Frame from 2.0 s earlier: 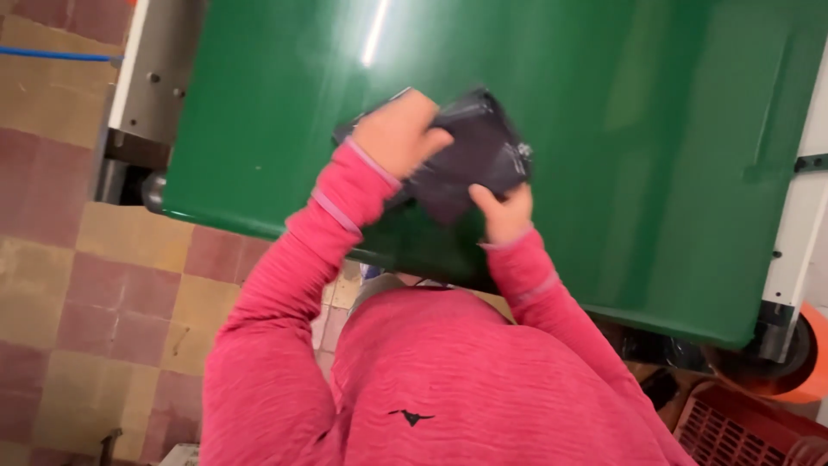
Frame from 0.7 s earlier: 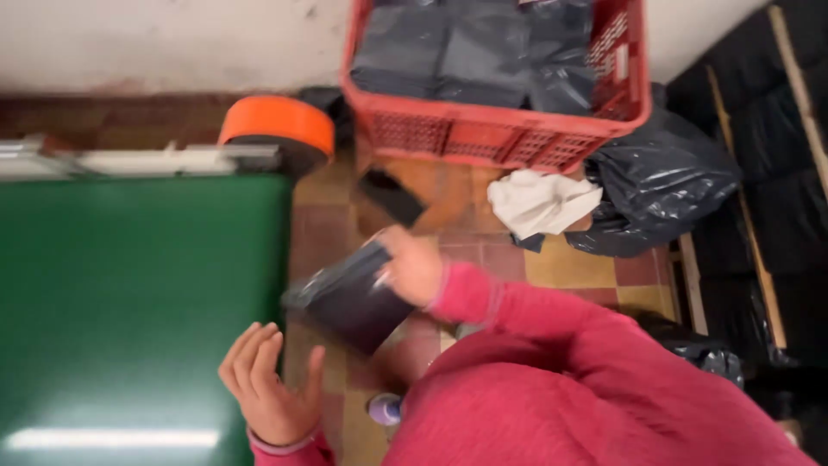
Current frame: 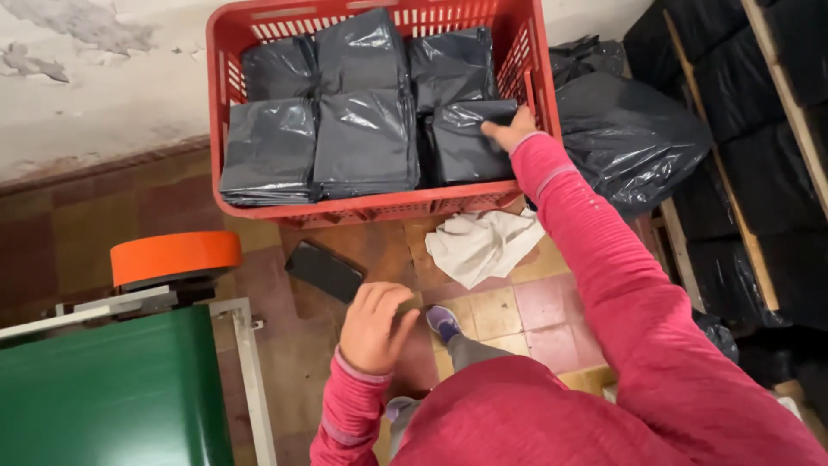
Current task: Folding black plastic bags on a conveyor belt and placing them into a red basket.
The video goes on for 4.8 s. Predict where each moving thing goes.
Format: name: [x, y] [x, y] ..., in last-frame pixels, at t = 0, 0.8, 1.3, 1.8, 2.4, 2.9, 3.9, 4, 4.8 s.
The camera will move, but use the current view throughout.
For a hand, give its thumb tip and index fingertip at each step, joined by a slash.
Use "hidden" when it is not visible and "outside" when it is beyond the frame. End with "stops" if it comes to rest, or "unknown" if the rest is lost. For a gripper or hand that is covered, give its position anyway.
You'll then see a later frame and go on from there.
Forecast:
folded black plastic bag stack: [474, 140] [522, 135] [418, 273] hidden hidden hidden hidden hidden hidden
left hand: [413, 313]/[408, 294] [545, 164]/[519, 169] [365, 458]/[346, 429] outside outside outside outside outside outside
right hand: [491, 125]/[516, 107] [559, 118]/[552, 137] [402, 339]/[401, 320] outside outside outside outside outside outside

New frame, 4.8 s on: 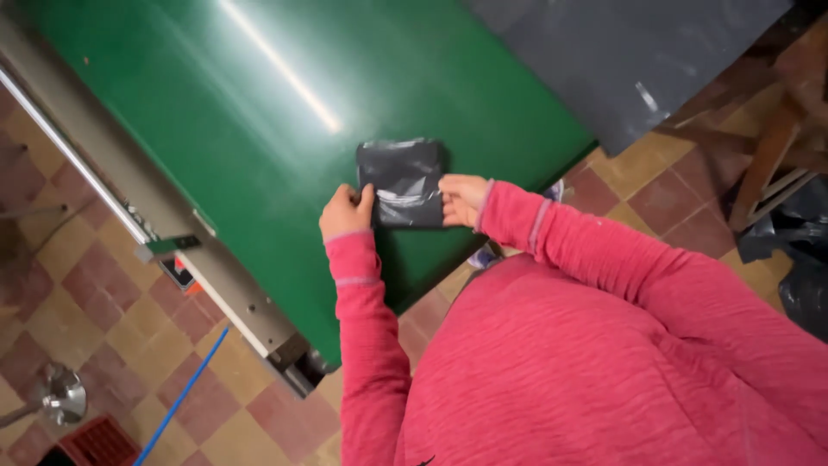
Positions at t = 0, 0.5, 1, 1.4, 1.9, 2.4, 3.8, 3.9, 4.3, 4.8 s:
black plastic bag: [402, 184] [369, 205] [369, 205] [369, 205] [369, 205] [369, 205] [369, 205] [369, 205] [369, 205] [387, 173]
black plastic bag: [634, 52] outside outside [506, 16] outside outside [531, 61] [544, 76] [367, 157] [372, 172]
left hand: [371, 188]/[354, 201] [615, 136]/[632, 114] [435, 43]/[435, 41] [411, 16]/[392, 19] [380, 60]/[420, 38] [484, 81]/[469, 59] [499, 76]/[479, 82] [514, 83]/[500, 85] [354, 152]/[340, 162] [365, 160]/[338, 160]
right hand: [445, 189]/[434, 193] [658, 136]/[653, 126] outside outside outside outside [554, 75]/[567, 62] [563, 88]/[575, 70] [429, 153]/[429, 110] [403, 167]/[405, 136]

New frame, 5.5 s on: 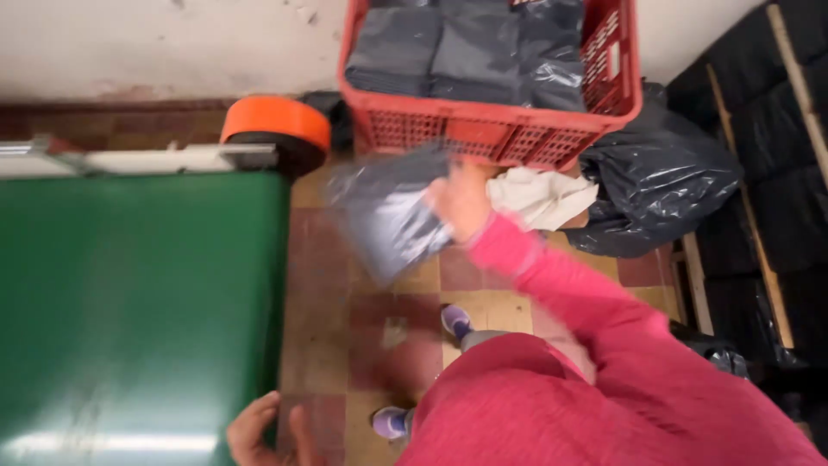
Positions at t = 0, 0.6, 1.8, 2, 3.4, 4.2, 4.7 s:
black plastic bag: [391, 217] [503, 103] hidden hidden hidden hidden hidden
black plastic bag: [391, 210] [501, 97] hidden hidden hidden hidden hidden
left hand: [298, 401]/[269, 410] [341, 395]/[330, 392] outside outside outside outside outside
right hand: [439, 204]/[436, 196] [521, 100]/[546, 83] outside outside outside outside outside

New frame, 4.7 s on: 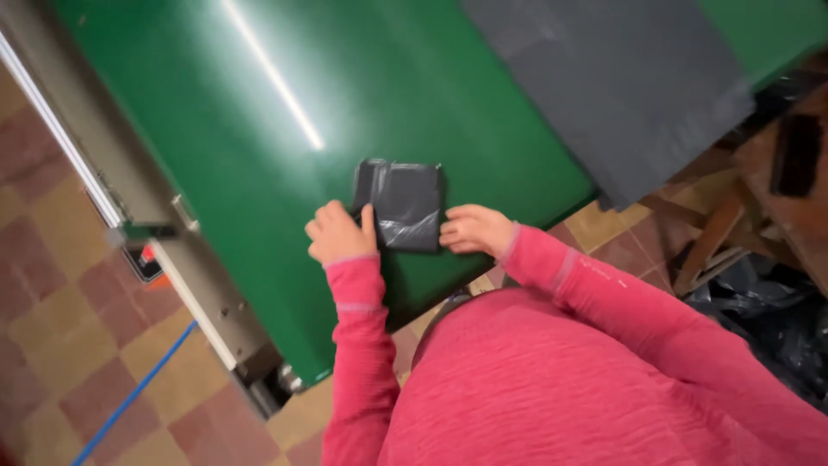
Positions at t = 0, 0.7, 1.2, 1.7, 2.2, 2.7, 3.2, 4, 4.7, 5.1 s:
black plastic bag: [401, 206] [331, 219] [331, 219] [331, 219] [331, 219] [331, 219] [331, 219] [331, 219] [401, 291] [718, 319]
black plastic bag: [615, 84] [478, 103] [471, 123] [476, 101] [474, 79] [493, 130] [514, 148] [363, 194] [383, 276] [589, 269]
left hand: [378, 207]/[352, 212] [508, 194]/[506, 191] [385, 69]/[366, 71] [374, 92]/[417, 73] [469, 125]/[445, 101] [466, 109]/[470, 131] [482, 123]/[462, 124] [295, 219]/[278, 229] [374, 267]/[357, 258] [709, 331]/[738, 311]
right hand: [464, 225]/[454, 217] [638, 137]/[634, 123] [486, 1]/outside [553, 11]/[548, 1] [562, 57]/[553, 44] [522, 170]/[504, 163] [540, 159]/[541, 157] [371, 237]/[361, 211] [403, 273]/[404, 211] [737, 328]/[743, 303]

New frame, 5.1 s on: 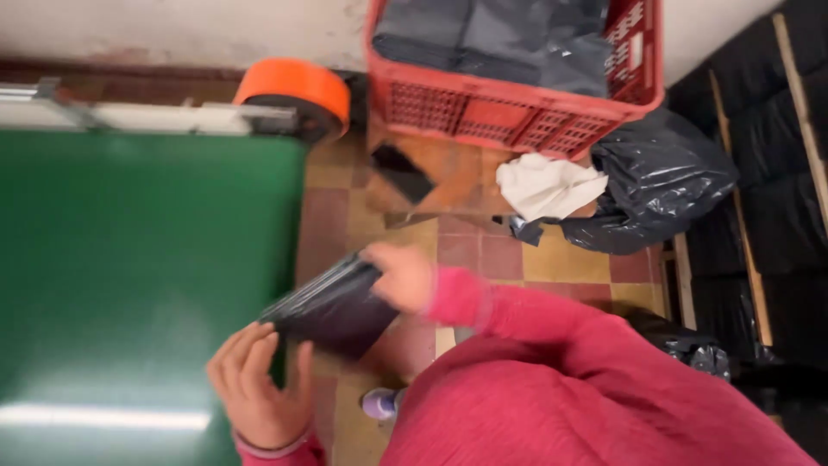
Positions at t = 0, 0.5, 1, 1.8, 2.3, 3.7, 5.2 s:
black plastic bag: [334, 311] [534, 15] [541, 4] hidden hidden hidden hidden
black plastic bag: [334, 306] [523, 22] [526, 21] hidden hidden hidden hidden
left hand: [303, 343]/[276, 332] [541, 45]/[559, 4] [549, 46]/[563, 15] outside outside outside outside
right hand: [386, 282]/[371, 267] [556, 23]/[566, 13] [564, 22]/[576, 14] outside outside outside outside

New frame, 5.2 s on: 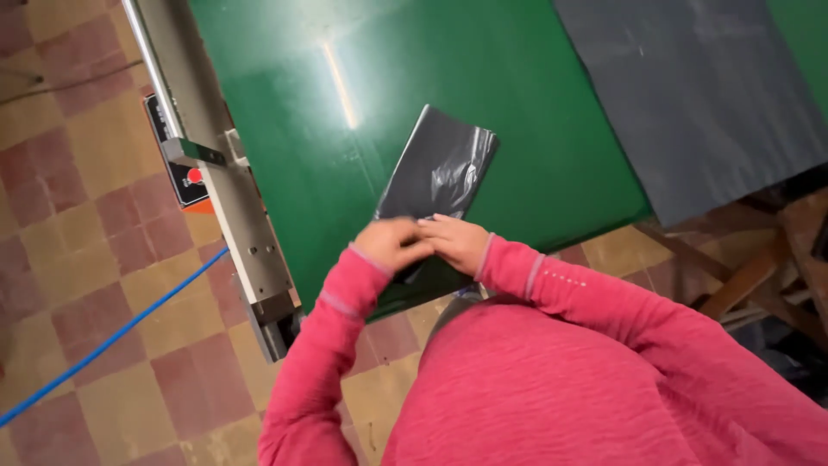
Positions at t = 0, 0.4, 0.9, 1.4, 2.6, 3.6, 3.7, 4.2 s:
black plastic bag: [433, 181] [450, 182] [368, 201] stops
black plastic bag: [692, 91] [692, 91] [641, 92] [591, 59] [567, 45] [610, 127] [628, 132] [492, 171]
left hand: [414, 239]/[415, 230] [412, 171]/[397, 179] [592, 260]/[621, 228] [506, 108]/[500, 104] [507, 103]/[469, 78] [582, 108]/[561, 100] [604, 108]/[583, 99] [470, 184]/[449, 186]
right hand: [434, 246]/[418, 234] [474, 186]/[469, 182] [694, 258]/[720, 205] [710, 45]/[710, 34] [639, 65]/[635, 57] [632, 150]/[622, 144] [644, 153]/[638, 149] [514, 180]/[523, 138]

